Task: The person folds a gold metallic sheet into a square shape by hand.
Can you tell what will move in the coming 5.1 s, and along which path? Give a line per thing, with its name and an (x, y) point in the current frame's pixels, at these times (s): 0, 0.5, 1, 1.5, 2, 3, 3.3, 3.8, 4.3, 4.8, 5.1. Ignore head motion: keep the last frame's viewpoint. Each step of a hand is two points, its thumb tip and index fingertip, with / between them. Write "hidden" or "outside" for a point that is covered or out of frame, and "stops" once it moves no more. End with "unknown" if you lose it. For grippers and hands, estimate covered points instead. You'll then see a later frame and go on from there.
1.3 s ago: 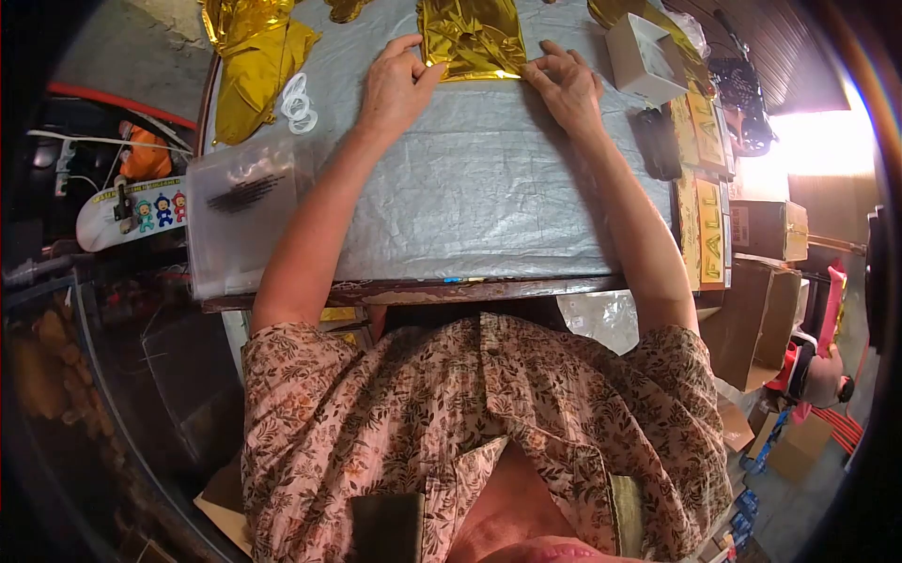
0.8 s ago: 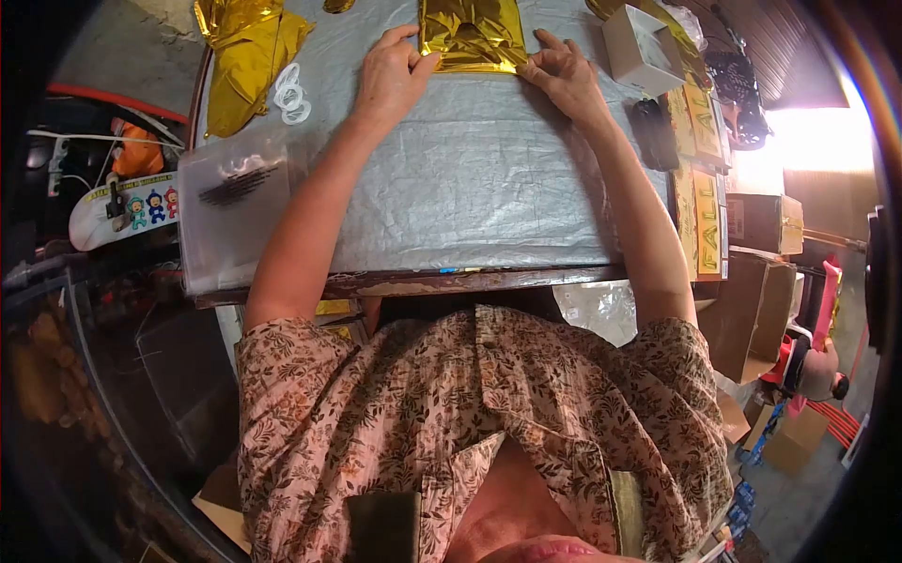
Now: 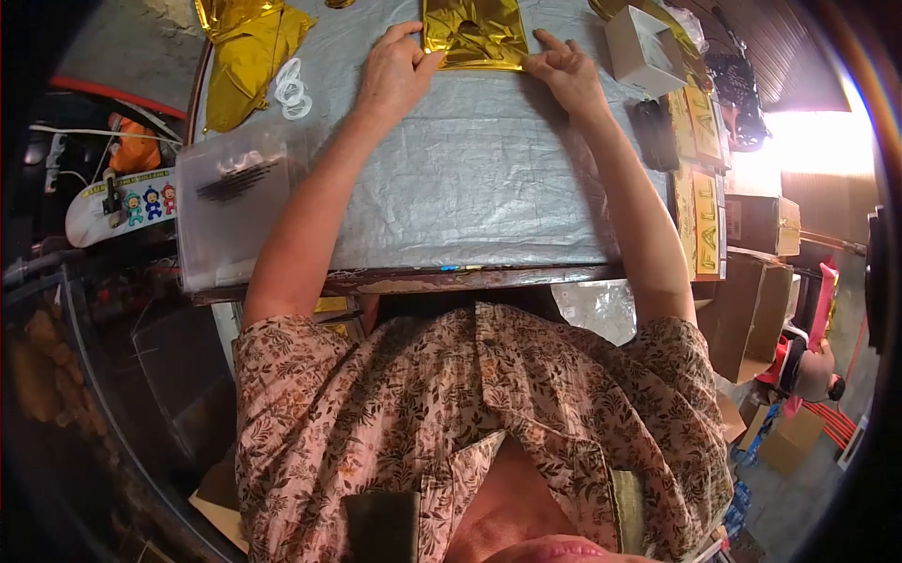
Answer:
gold metallic foil sheet: (475, 31) (474, 30) (474, 27) (470, 26) (477, 29) (473, 39) (467, 136) (469, 125) (471, 123) (466, 128) (465, 128)
left hand: (440, 56)/(415, 67) (440, 56)/(415, 64) (438, 55)/(416, 65) (436, 48)/(419, 27) (451, 53)/(446, 16) (414, 62)/(421, 43) (397, 122)/(417, 115) (445, 98)/(452, 59) (448, 105)/(458, 69) (471, 92)/(479, 48) (468, 96)/(479, 51)
right hand: (524, 61)/(528, 61) (526, 62)/(532, 60) (526, 52)/(538, 42) (506, 47)/(531, 22) (505, 28)/(523, 30) (536, 59)/(526, 38) (525, 131)/(514, 128) (530, 121)/(505, 107) (533, 100)/(508, 70) (515, 100)/(497, 70) (521, 117)/(491, 82)

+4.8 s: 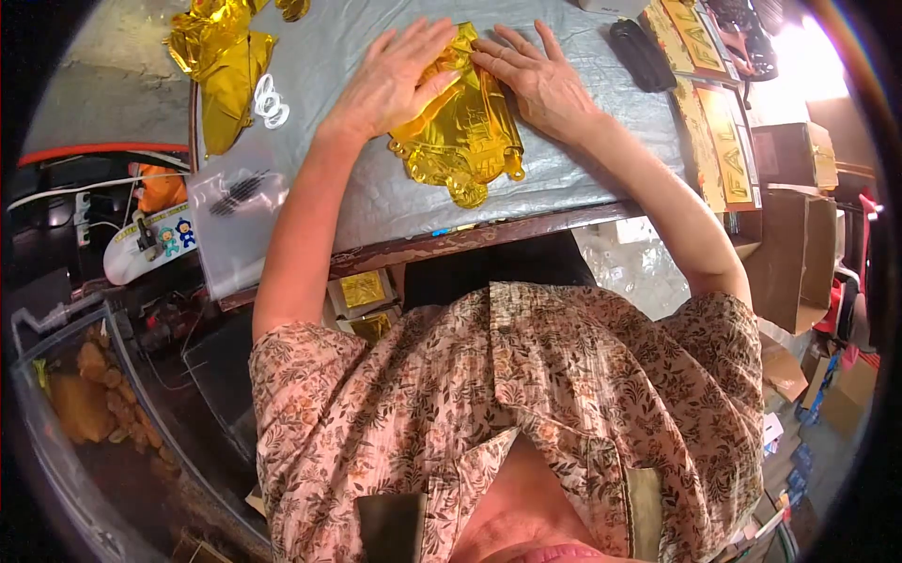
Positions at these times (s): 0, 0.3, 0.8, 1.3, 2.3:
right hand: (503, 78)/(475, 50) (513, 94)/(471, 63) (498, 79)/(471, 50) stops

